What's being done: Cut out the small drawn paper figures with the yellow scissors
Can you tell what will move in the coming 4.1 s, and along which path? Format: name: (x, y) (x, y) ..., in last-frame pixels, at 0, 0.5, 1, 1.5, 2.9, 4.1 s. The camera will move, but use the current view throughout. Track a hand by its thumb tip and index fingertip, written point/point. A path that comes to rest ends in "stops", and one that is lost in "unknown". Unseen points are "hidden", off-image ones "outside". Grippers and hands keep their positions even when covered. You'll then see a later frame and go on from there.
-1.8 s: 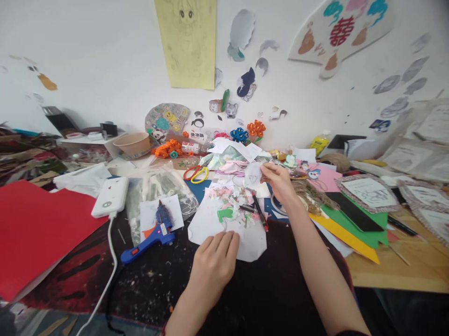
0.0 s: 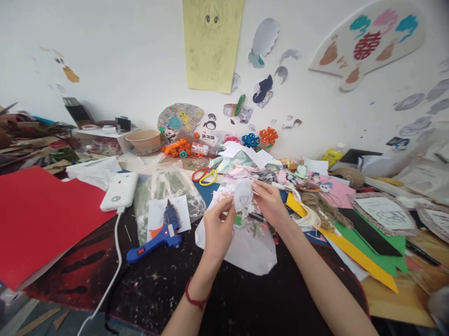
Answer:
white paper cutout with a drawn figure: (243, 196) (249, 199) (253, 204) (243, 219) (242, 203) (238, 207)
left hand: (237, 205)/(240, 197) (236, 203)/(236, 197) (235, 201)/(235, 199) (233, 201)/(232, 203) (234, 202)/(235, 203) (232, 203)/(231, 204)
right hand: (252, 185)/(248, 185) (255, 185)/(251, 184) (255, 191)/(251, 192) (243, 205)/(241, 206) (245, 190)/(244, 187) (246, 207)/(248, 205)

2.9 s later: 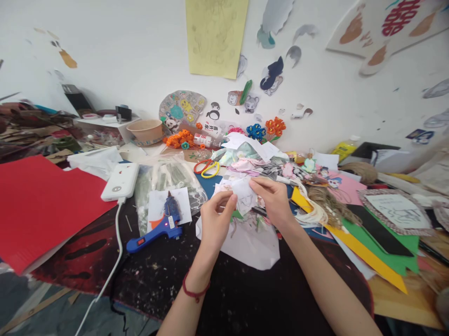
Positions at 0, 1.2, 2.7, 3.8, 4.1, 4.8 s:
white paper cutout with a drawn figure: (245, 197) (241, 200) (240, 196) (245, 197) (245, 199) (227, 187)
small blank white paper square: (241, 188) (239, 189) (238, 188) hidden hidden (248, 178)
left hand: (237, 195)/(238, 196) (234, 196)/(233, 197) (231, 195)/(229, 195) (236, 198)/(235, 196) (236, 199)/(236, 198) (222, 190)/(216, 191)
right hand: (249, 183)/(247, 180) (249, 201)/(251, 198) (249, 194)/(248, 189) (253, 185)/(251, 193) (254, 185)/(254, 192) (257, 179)/(257, 181)

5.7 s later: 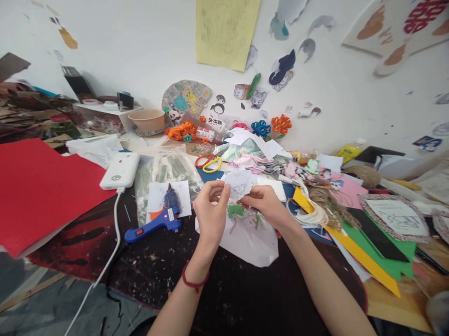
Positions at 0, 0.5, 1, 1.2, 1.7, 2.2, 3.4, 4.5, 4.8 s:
white paper cutout with a drawn figure: (238, 187) (237, 187) (238, 187) (237, 187) (237, 187) (238, 187) (233, 188) (167, 179) (165, 183)
left hand: (230, 185)/(226, 186) (228, 186)/(225, 187) (229, 187)/(227, 185) (229, 186)/(228, 186) (229, 186)/(229, 186) (230, 188)/(228, 187) (226, 187)/(222, 188) (160, 178)/(158, 181) (157, 186)/(155, 189)
right hand: (239, 198)/(237, 199) (245, 198)/(240, 192) (246, 194)/(243, 193) (246, 195)/(243, 194) (245, 195)/(243, 194) (246, 194)/(246, 193) (241, 197)/(240, 198) (199, 187)/(204, 193) (203, 189)/(204, 197)

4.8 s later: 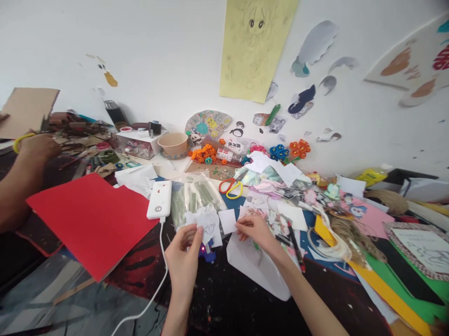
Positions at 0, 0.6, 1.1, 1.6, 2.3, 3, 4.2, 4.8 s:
white paper cutout with a drawn figure: (206, 223) (233, 241) (239, 238) (245, 221) (230, 222) (252, 220) (250, 228) (250, 228)
blue hot glue gun: (206, 251) (206, 251) (206, 251) (202, 248) (185, 247) (210, 238) (210, 233) (207, 226)
left hand: (202, 228)/(197, 227) (229, 243)/(223, 248) (235, 244)/(231, 247) (201, 256)/(194, 235) (185, 255)/(183, 245) (212, 244)/(210, 254) (212, 237)/(207, 249) (210, 232)/(204, 243)
right hand: (234, 224)/(235, 229) (232, 258)/(233, 271) (240, 251)/(244, 268) (244, 232)/(245, 240) (237, 229)/(236, 227) (255, 228)/(252, 221) (255, 236)/(251, 231) (254, 236)/(251, 230)

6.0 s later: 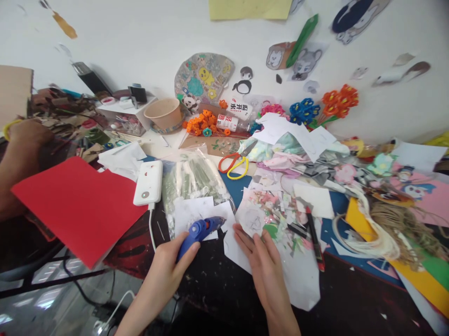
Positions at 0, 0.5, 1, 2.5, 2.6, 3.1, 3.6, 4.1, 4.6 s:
blue hot glue gun: (198, 231) (196, 230) (190, 226) (193, 234) (189, 227) (196, 241) (206, 234) (183, 241) (189, 237)
left hand: (197, 241)/(193, 251) (196, 242)/(190, 253) (191, 238)/(187, 244) (193, 245)/(188, 252) (189, 239)/(185, 246) (195, 252)/(189, 262) (206, 244)/(199, 255) (181, 252)/(181, 242) (180, 248)/(182, 227)
right hand: (256, 233)/(253, 224) (256, 233)/(254, 223) (256, 233)/(257, 220) (256, 235)/(255, 233) (256, 235)/(254, 230) (256, 234)/(252, 231) (256, 234)/(253, 231) (257, 236)/(253, 231) (263, 238)/(258, 236)

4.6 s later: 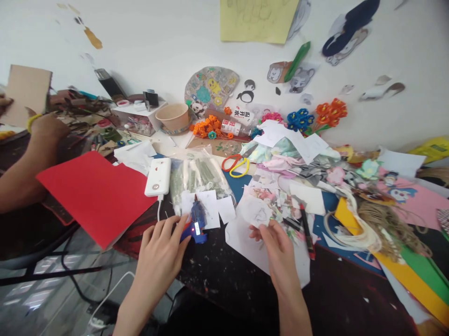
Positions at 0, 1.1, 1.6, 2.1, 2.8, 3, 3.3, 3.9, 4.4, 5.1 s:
white paper cutout with a drawn figure: (256, 213) (251, 213) (239, 211) (229, 213) (192, 209) (193, 211) (215, 219) (326, 269) (331, 266) (327, 264)
small blank white paper square: (226, 209) (226, 209) (226, 209) (226, 209) (222, 206) (222, 206) (252, 203) hidden hidden hidden
blue hot glue gun: (195, 224) (192, 224) (187, 210) (185, 203) stops
left hand: (187, 232)/(189, 214) (181, 235)/(180, 228) (183, 222)/(178, 211) (216, 218)/(216, 218) (181, 217)/(178, 220) (180, 220)/(177, 223) (204, 225)/(202, 228) (326, 264)/(313, 267) (325, 259)/(317, 264) (318, 254)/(312, 259)
right hand: (260, 224)/(256, 224) (251, 224)/(251, 226) (235, 220)/(235, 224) (224, 228)/(225, 237) (234, 198)/(231, 201) (231, 198)/(229, 201) (263, 202)/(262, 204) (347, 258)/(337, 261) (352, 258)/(339, 258) (349, 258)/(336, 256)

